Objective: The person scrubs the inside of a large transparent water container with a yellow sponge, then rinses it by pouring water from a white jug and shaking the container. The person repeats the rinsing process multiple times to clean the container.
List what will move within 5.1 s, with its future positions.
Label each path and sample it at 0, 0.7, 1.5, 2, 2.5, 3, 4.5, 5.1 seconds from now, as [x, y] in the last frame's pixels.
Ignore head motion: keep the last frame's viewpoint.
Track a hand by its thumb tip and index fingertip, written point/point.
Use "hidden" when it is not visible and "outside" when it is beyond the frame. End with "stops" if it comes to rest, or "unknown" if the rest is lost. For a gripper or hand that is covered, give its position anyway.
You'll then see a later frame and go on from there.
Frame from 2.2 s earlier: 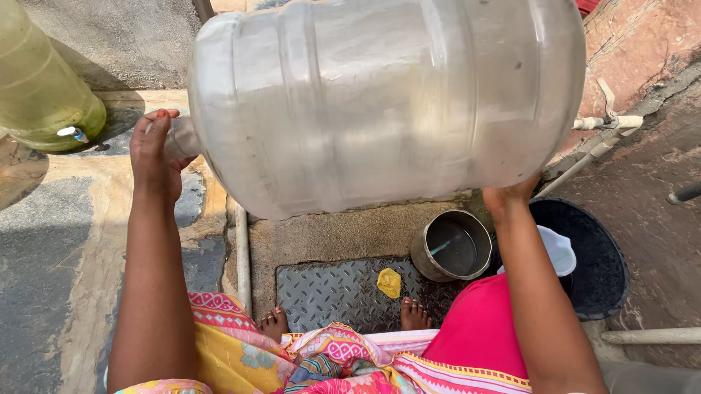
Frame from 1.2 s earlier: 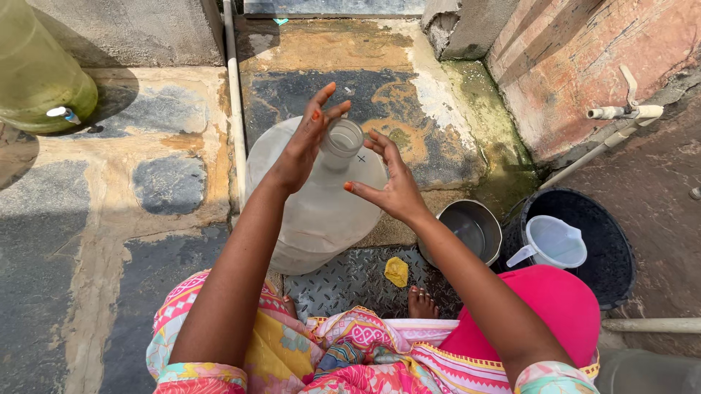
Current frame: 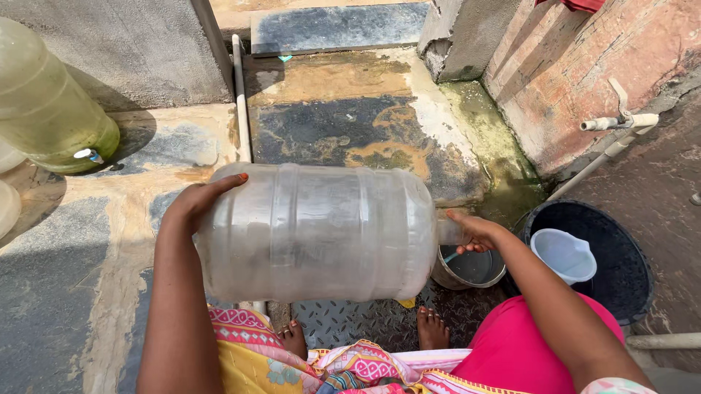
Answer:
large transparent water container: [323, 232] [354, 103] [337, 102] [347, 221] [354, 108] [345, 216] [320, 113] [330, 99]
left hand: [245, 175]/[232, 187] [239, 178]/[198, 119] [207, 185]/[132, 101] [264, 168]/[232, 193] [229, 228]/[125, 112] [256, 164]/[226, 185] [188, 188]/[135, 124] [172, 168]/[141, 118]
right hand: [449, 210]/[449, 237] [558, 120]/[520, 116] [573, 119]/[541, 110] [470, 179]/[467, 196] [566, 109]/[523, 102] [473, 184]/[473, 202] [543, 116]/[507, 118] [555, 115]/[536, 107]

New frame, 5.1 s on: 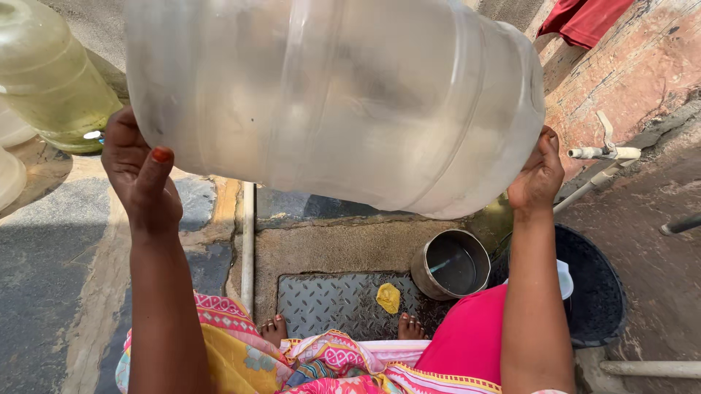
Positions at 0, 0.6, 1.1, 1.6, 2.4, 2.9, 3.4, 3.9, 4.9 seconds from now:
large transparent water container: [334, 101] [341, 203] [346, 77] [339, 216] [343, 164] [337, 90] [347, 168] [357, 94] [329, 102]
left hand: [182, 149]/[158, 102] [256, 159]/[229, 177] [175, 166]/[153, 89] [271, 168]/[238, 192] [248, 144]/[228, 149] [147, 158]/[160, 116] [254, 151]/[235, 160] [166, 142]/[200, 127] [163, 164]/[162, 129]
right hand: [548, 135]/[531, 126] [482, 175]/[477, 199] [546, 131]/[527, 121] [460, 189]/[457, 212] [498, 161]/[486, 175] [561, 129]/[536, 114] [504, 155]/[495, 175] [558, 135]/[539, 128] [556, 127]/[531, 120]

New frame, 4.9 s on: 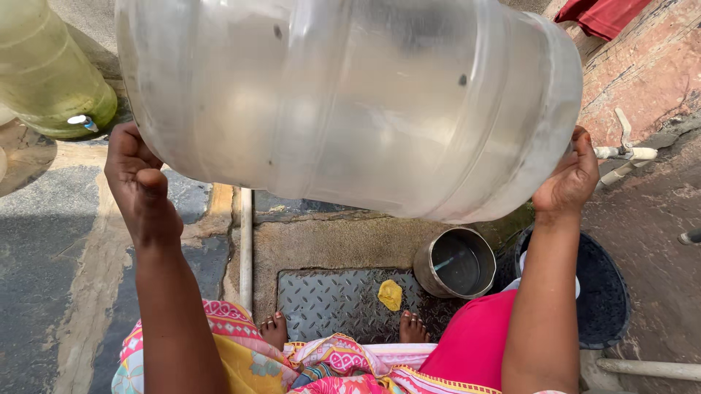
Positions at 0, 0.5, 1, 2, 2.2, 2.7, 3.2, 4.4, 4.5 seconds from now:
large transparent water container: [348, 104] [336, 192] [343, 110] [373, 120] [365, 145] [362, 120] [353, 141] [335, 214] [334, 158]
left hand: [169, 175]/[164, 131] [251, 164]/[219, 172] [157, 222]/[122, 123] [211, 216]/[159, 124] [253, 170]/[219, 131] [189, 184]/[171, 127] [248, 162]/[214, 144] [257, 171]/[212, 180] [225, 162]/[196, 139]
right hand: [583, 135]/[556, 126] [475, 180]/[465, 208] [574, 150]/[558, 126] [591, 158]/[566, 137] [570, 158]/[541, 163] [589, 152]/[563, 150] [521, 165]/[492, 173] [474, 188]/[470, 208] [505, 163]/[486, 172]

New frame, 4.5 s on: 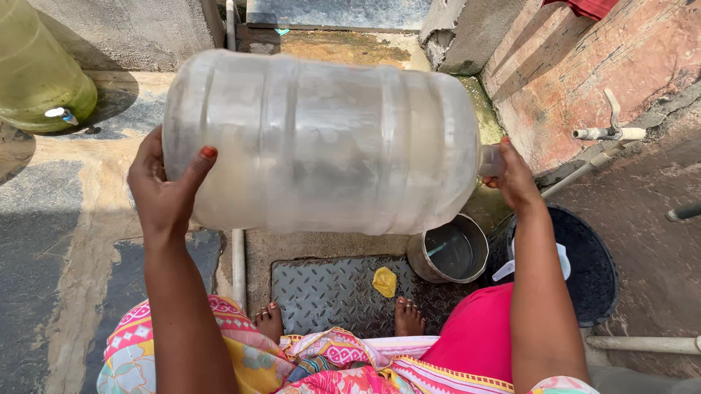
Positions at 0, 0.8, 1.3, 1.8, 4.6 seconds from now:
large transparent water container: [325, 146] [336, 235] [316, 108] [338, 205] [547, 121]
left hand: [213, 153]/[183, 131] [261, 182]/[217, 195] [208, 231]/[87, 118] [266, 158]/[231, 180] [625, 91]/outside
right hand: [499, 142]/[480, 154] [455, 196]/[452, 214] [554, 127]/[531, 111] [470, 187]/[464, 209] [429, 201]/[419, 183]

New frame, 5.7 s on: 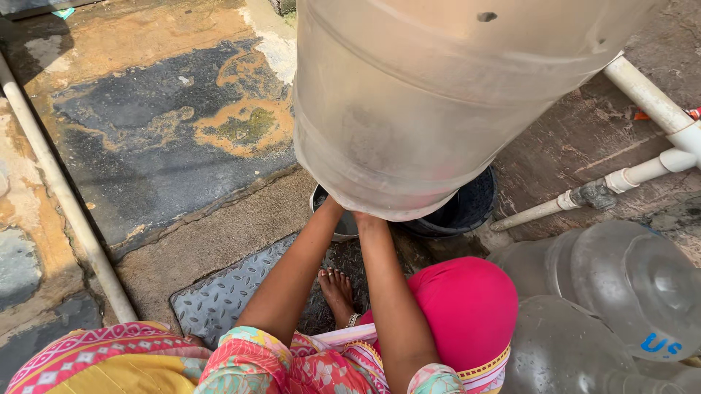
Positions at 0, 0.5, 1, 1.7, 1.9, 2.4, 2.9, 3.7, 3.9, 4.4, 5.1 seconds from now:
large transparent water container: [433, 82] [435, 44] [429, 29] [353, 47] [372, 47] [409, 1] [371, 27] [332, 47] [316, 41] [294, 35] outside
left hand: [380, 171]/[371, 158] [387, 139]/[376, 127] [377, 147]/[369, 141] [373, 154]/[367, 151] [371, 153]/[363, 152] [393, 138]/[382, 123] [366, 155]/[354, 145] [368, 170]/[353, 158] [366, 173]/[351, 161] [363, 161]/[346, 148] [362, 142]/[343, 127]

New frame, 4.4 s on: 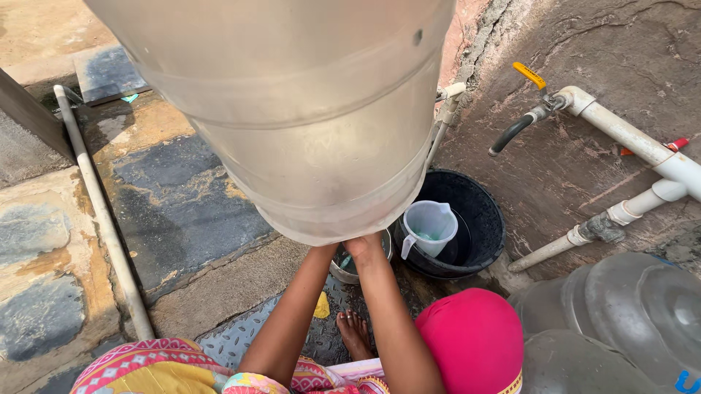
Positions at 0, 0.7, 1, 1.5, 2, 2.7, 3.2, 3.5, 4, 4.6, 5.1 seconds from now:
large transparent water container: [301, 104] [323, 75] [370, 80] [426, 99] [357, 133] [165, 220] [229, 224] [231, 216] stops
white plastic jug: [429, 228] [429, 228] [429, 228] [429, 228] [429, 228] [429, 228] [429, 228] [429, 228] [429, 228] [431, 212] [419, 208]
yellow tap lever: [530, 76] [530, 76] [530, 76] hidden hidden hidden hidden hidden [492, 72] stops
left hand: [358, 201]/[344, 191] [356, 185]/[340, 173] [355, 186]/[340, 174] [367, 195]/[353, 182] [369, 201]/[353, 186] [174, 173]/[210, 150] [188, 193]/[228, 173] [193, 183]/[231, 181] [169, 180]/[189, 178] [248, 190]/[198, 159] [250, 189]/[203, 166]
right hand: [365, 202]/[352, 195] [360, 196]/[351, 190] [362, 177]/[350, 168] [362, 168]/[350, 156] [373, 197]/[367, 188] [360, 229]/[356, 209] [349, 206]/[351, 194] unknown

